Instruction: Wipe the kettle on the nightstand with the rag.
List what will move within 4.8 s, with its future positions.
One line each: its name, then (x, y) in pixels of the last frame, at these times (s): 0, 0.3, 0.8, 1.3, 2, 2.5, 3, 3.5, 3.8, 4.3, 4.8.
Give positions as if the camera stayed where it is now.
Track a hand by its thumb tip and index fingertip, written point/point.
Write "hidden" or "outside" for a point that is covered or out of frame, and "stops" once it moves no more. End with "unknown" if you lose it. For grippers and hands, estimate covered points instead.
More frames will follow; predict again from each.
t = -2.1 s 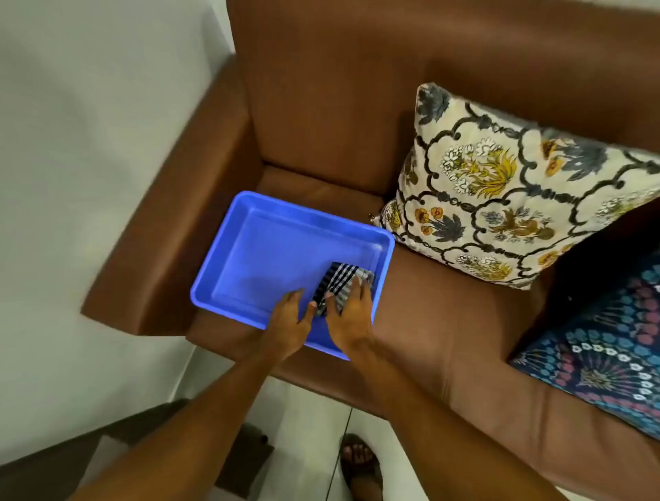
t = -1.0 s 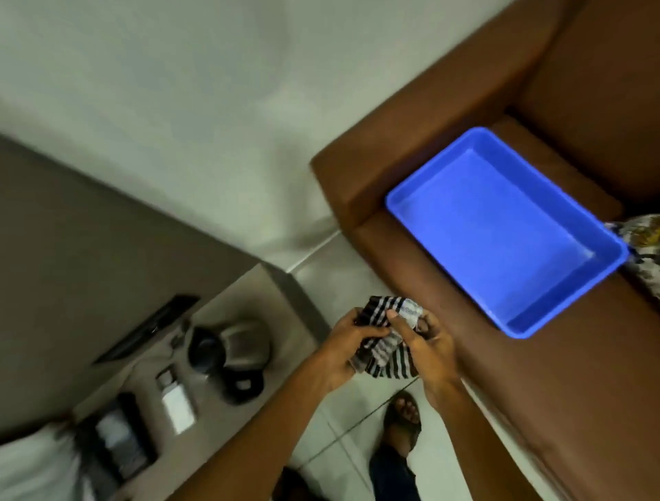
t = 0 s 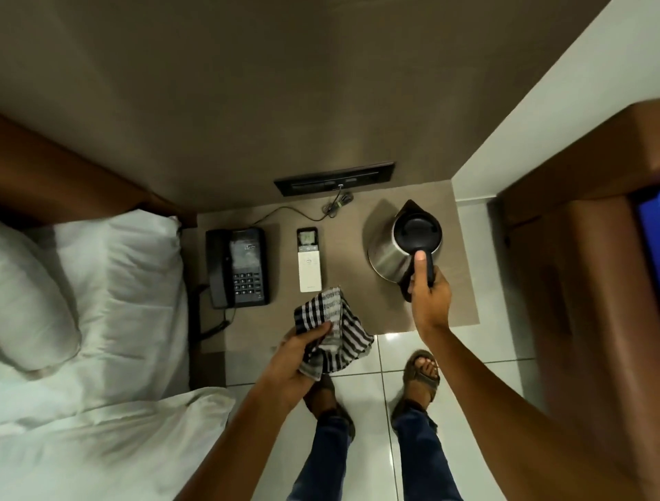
black and white checked rag: (332, 333) (320, 263) (385, 243) (396, 256) (412, 222) (412, 227) (397, 211) (390, 242) (391, 290) (346, 327) (303, 329)
steel kettle with black lid and handle: (406, 245) (407, 259) (435, 251) (428, 233) (439, 244) (440, 239) (439, 254) (435, 288) (434, 264) (413, 250) (403, 255)
left hand: (330, 328)/(329, 320) (325, 274)/(320, 255) (396, 281)/(394, 242) (398, 291)/(410, 252) (413, 256)/(419, 218) (412, 260)/(420, 222) (382, 224)/(388, 206) (370, 256)/(387, 241) (378, 303)/(391, 292) (331, 327)/(335, 323) (287, 330)/(295, 322)
right hand: (418, 258)/(408, 276) (452, 264)/(435, 290) (483, 267)/(463, 307) (495, 242)/(472, 281) (492, 245)/(473, 284) (491, 240)/(474, 279) (504, 255)/(494, 300) (508, 267)/(507, 308) (495, 257)/(487, 291) (442, 252)/(433, 274) (426, 267)/(417, 288)

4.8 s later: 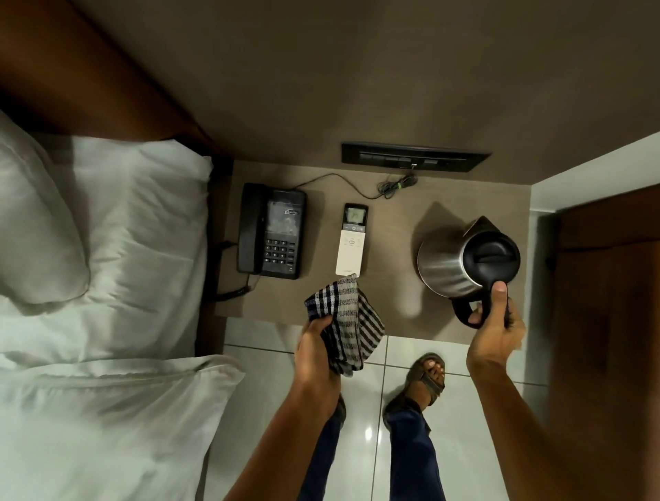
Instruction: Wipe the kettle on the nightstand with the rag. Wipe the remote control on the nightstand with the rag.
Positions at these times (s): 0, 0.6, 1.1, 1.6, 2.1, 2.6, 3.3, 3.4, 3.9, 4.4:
black and white checked rag: (345, 323) (319, 309) (309, 317) (308, 306) (347, 181) (365, 229) (375, 227) (377, 183) (373, 268) (385, 208)
white remote control with display: (352, 241) (352, 241) (353, 234) (357, 237) (382, 231) (377, 196) (373, 239) (371, 239) (390, 219) (391, 252)
left hand: (328, 321)/(337, 312) (304, 307)/(313, 298) (297, 315)/(305, 305) (293, 305)/(297, 292) (332, 206)/(338, 181) (377, 263)/(386, 236) (354, 243)/(366, 222) (349, 206)/(361, 180) (372, 290)/(383, 265) (377, 243)/(395, 214)
right hand: (501, 285)/(483, 305) (402, 307)/(399, 302) (329, 250)/(372, 239) (340, 252)/(358, 236) (412, 225)/(369, 216) (382, 232)/(356, 225) (395, 232)/(357, 228) (393, 232)/(357, 225) (411, 218)/(367, 216) (399, 227)/(373, 214)

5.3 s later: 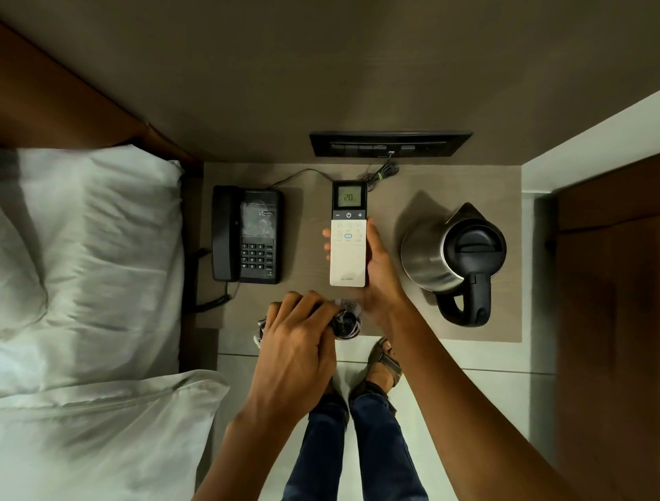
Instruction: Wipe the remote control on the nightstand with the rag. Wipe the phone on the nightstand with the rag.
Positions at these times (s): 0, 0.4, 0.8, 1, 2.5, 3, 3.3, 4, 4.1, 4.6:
black and white checked rag: (332, 320) (322, 331) (312, 330) (311, 329) (252, 202) (245, 202) (254, 227) (247, 240) (247, 253) (244, 212)
white remote control with display: (349, 233) (338, 245) (339, 241) (339, 240) (344, 237) stops
left hand: (326, 325)/(335, 317) (312, 338)/(326, 327) (303, 337)/(318, 323) (300, 337)/(317, 323) (274, 231)/(266, 201) (254, 224)/(252, 199) (269, 251)/(263, 224) (262, 266)/(255, 236) (257, 276)/(254, 246) (260, 234)/(253, 207)
right hand: (368, 224)/(332, 227) (345, 235)/(332, 238) (344, 236)/(338, 237) (343, 237)/(340, 237) (294, 228)/(286, 227) (304, 219)/(282, 215) (300, 213)/(281, 218) (282, 207)/(285, 203) stops

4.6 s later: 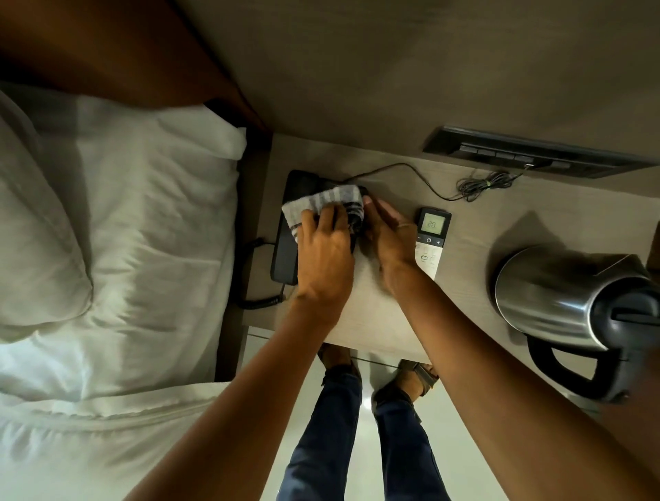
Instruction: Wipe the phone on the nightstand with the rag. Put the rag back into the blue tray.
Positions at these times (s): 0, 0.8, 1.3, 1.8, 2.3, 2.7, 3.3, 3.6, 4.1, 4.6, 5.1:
black and white checked rag: (325, 210) (318, 233) (318, 230) (326, 205) (319, 255) (320, 224) (273, 328) (279, 321) (285, 320) (323, 331) outside
left hand: (341, 239)/(336, 204) (346, 256)/(348, 220) (346, 245)/(343, 218) (351, 224)/(347, 192) (334, 286)/(337, 240) (342, 249)/(341, 209) (274, 283)/(272, 298) (292, 275)/(278, 265) (291, 274)/(277, 262) (314, 289)/(310, 287) outside
right hand: (365, 205)/(365, 198) (364, 202)/(367, 198) (366, 203)/(369, 198) (365, 204)/(366, 200) (362, 203)/(366, 201) (363, 202)/(366, 200) (359, 219)/(367, 213) (356, 238)/(364, 226) (354, 237)/(362, 225) (374, 279)/(368, 274) outside

